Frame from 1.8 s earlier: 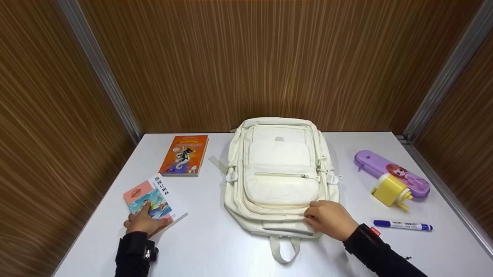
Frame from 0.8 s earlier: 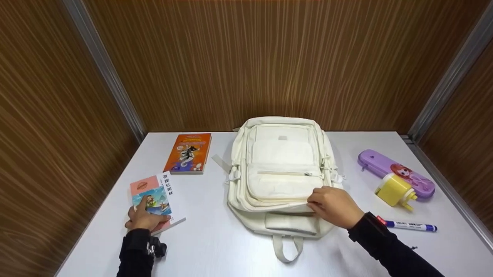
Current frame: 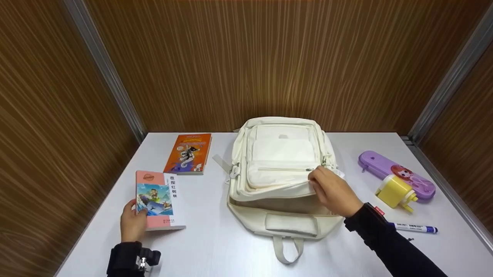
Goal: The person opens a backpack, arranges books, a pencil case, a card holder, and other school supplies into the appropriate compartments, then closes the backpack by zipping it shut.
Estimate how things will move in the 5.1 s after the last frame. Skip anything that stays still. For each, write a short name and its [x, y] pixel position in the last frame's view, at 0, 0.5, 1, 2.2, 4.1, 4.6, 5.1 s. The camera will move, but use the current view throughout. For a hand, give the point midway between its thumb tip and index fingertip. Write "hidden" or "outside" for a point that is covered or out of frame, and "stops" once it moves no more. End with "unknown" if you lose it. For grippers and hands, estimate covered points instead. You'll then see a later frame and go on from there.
pink and white book: [159, 201] [190, 198] [210, 215] [265, 198] hidden hidden [295, 182]
left hand: [144, 202] [171, 197] [192, 207] [251, 185] unknown
right hand: [314, 180] [319, 162] [321, 151] [318, 159] [318, 164] [318, 162] [318, 159]

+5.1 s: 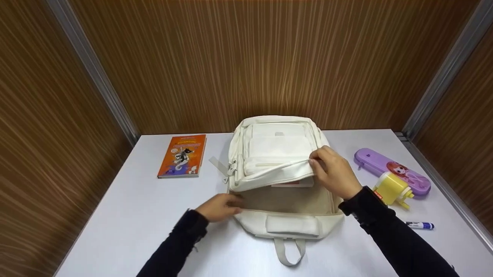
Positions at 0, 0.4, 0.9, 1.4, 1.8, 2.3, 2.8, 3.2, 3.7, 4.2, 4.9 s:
orange book: [183, 156] [183, 156] [182, 154] [182, 155] [183, 160] [184, 165] [185, 165] [184, 166] [187, 170] [187, 171] [191, 190]
left hand: [248, 203] [202, 178] [187, 167] [193, 174] [191, 181] [185, 179] [179, 179] [179, 178] [180, 183] [179, 179] [178, 194]

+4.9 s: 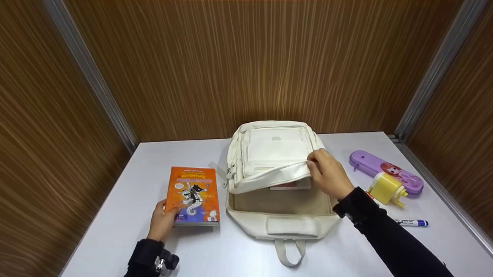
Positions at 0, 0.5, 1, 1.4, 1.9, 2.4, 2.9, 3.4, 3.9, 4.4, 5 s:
orange book: [193, 195] [198, 221] [207, 242] [255, 235] [272, 201] [276, 191] [286, 187] [289, 186] hidden hidden hidden
left hand: [179, 200] [179, 223] [191, 238] [238, 228] [256, 196] [256, 178] [258, 177] [262, 183] [237, 205] [238, 184] [240, 185]
right hand: [312, 161] [312, 158] [312, 158] [312, 159] [313, 159] [314, 160] [314, 162] [314, 164] [314, 185] [311, 213] [312, 203]

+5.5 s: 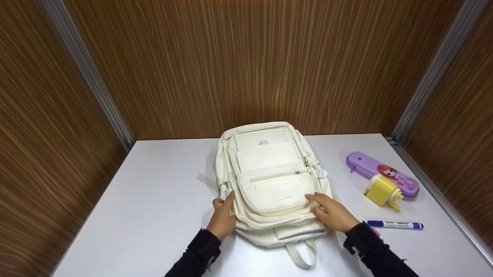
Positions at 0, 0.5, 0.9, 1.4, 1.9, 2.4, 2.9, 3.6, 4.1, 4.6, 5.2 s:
cream backpack: [272, 183] [267, 186] [267, 186] [268, 186] [267, 186] [262, 186] [255, 187] stops
left hand: [237, 201] [246, 213] [240, 199] [246, 185] [245, 185] [245, 194] [252, 208] [253, 219] stops
right hand: [313, 198] [317, 193] [317, 189] [293, 215] [297, 218] [305, 205] [308, 193] [313, 180] [280, 211] [263, 246] [266, 241]

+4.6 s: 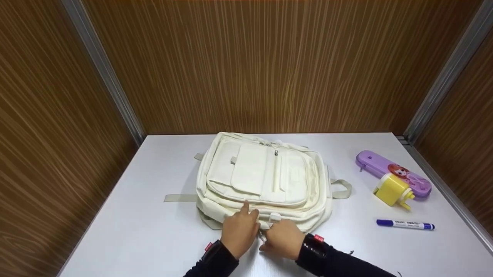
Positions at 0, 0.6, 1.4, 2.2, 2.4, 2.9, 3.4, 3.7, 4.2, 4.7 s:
cream backpack: [263, 183] [262, 183] [262, 184] [259, 178] [259, 177] [258, 174] [258, 175] [259, 174] [258, 175] [255, 177]
left hand: [261, 216] [262, 215] [261, 216] [239, 205] [235, 202] [232, 197] [279, 219] [280, 219] [273, 221] [257, 223]
right hand: [270, 241] [273, 235] [279, 234] [302, 235] [304, 232] [308, 225] [297, 232] [294, 231] [298, 223] [299, 218]

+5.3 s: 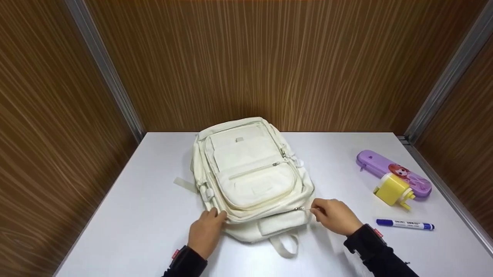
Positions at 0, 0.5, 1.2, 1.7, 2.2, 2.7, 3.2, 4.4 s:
left hand: [229, 218] [202, 209] [273, 213] [281, 211] [274, 218] [265, 222] [255, 227] [237, 234]
right hand: [315, 211] [317, 216] [308, 224] [306, 223] [307, 216] [310, 208] [308, 198] [310, 197]

